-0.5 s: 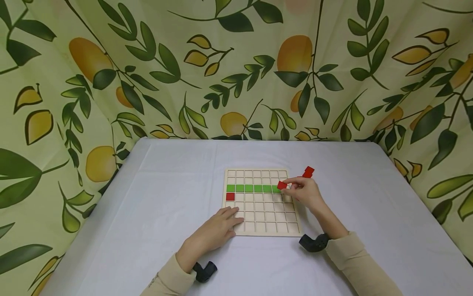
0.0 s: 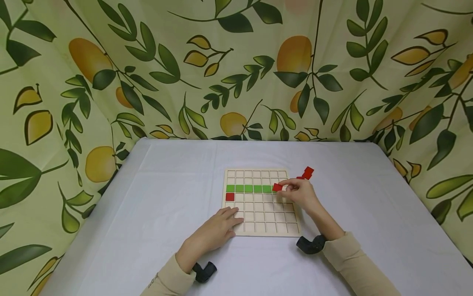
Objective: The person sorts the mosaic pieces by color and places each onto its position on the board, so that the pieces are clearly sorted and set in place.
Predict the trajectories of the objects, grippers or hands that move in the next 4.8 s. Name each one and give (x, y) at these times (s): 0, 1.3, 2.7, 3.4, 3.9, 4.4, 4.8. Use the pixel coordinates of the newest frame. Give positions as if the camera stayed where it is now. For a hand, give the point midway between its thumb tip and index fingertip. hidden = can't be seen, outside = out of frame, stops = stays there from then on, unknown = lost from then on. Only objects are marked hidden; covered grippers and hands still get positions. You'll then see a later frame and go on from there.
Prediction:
red square mosaic tile: (277, 187) (265, 191) (251, 195) (244, 196) (241, 196) stops
right hand: (281, 190) (268, 194) (254, 198) (247, 199) (243, 198) stops

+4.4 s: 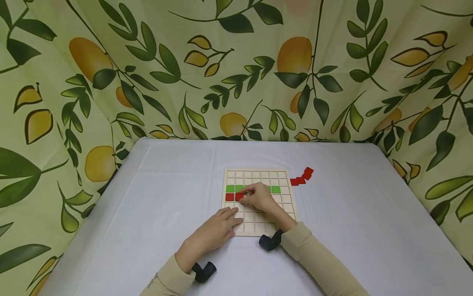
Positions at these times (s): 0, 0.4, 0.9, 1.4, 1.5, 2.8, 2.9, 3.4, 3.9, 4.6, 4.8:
right hand: (241, 199) (241, 199) (241, 199) (245, 200) (246, 200) (267, 196) (269, 196) (279, 194) (287, 193) (295, 188) (296, 186)

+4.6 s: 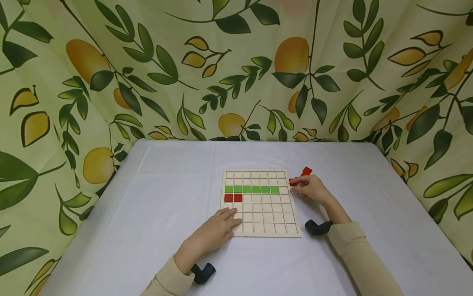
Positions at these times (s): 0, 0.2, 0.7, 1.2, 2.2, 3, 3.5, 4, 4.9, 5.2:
red square mosaic tile: (293, 183) (293, 183) (293, 183) (293, 182) (293, 182) (294, 184) (290, 188) (288, 190) (281, 193) (278, 195)
right hand: (294, 188) (295, 186) (297, 183) (298, 182) (298, 184) (299, 186) (296, 190) (293, 192) (286, 196) (283, 197)

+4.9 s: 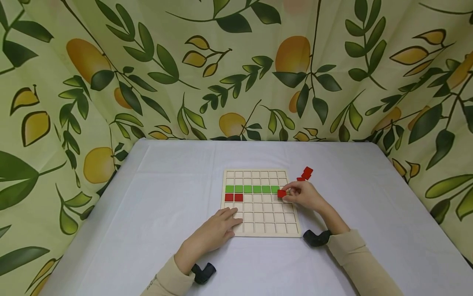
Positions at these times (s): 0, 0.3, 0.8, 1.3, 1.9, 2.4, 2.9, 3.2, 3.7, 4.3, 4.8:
red square mosaic tile: (282, 193) (278, 195) (275, 196) (271, 197) (266, 198) (262, 199) (256, 199) (253, 199) (250, 198) stops
right hand: (286, 196) (284, 197) (280, 198) (275, 200) (270, 201) (266, 203) (261, 202) (257, 201) (253, 200) stops

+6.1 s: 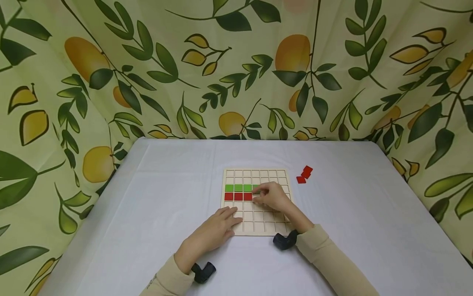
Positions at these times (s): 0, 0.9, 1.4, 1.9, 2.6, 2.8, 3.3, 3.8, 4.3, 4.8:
right hand: (254, 198) (268, 197) (278, 194) (287, 192) (297, 188) (298, 186) (302, 183) stops

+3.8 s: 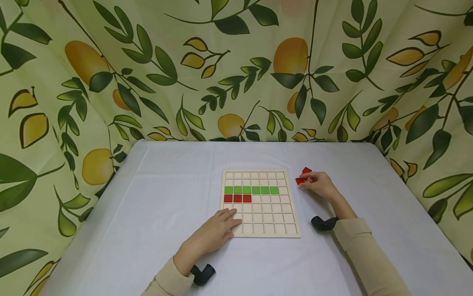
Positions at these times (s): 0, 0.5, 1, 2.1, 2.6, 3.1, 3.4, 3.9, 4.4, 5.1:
red square mosaic tile: (300, 181) (300, 182) (299, 183) (298, 185) (297, 185) (294, 187) (292, 188) (289, 190) (284, 191) (280, 194)
right hand: (303, 182) (304, 184) (305, 184) (304, 186) (302, 187) (300, 189) (298, 190) (294, 192) (290, 194) (285, 196)

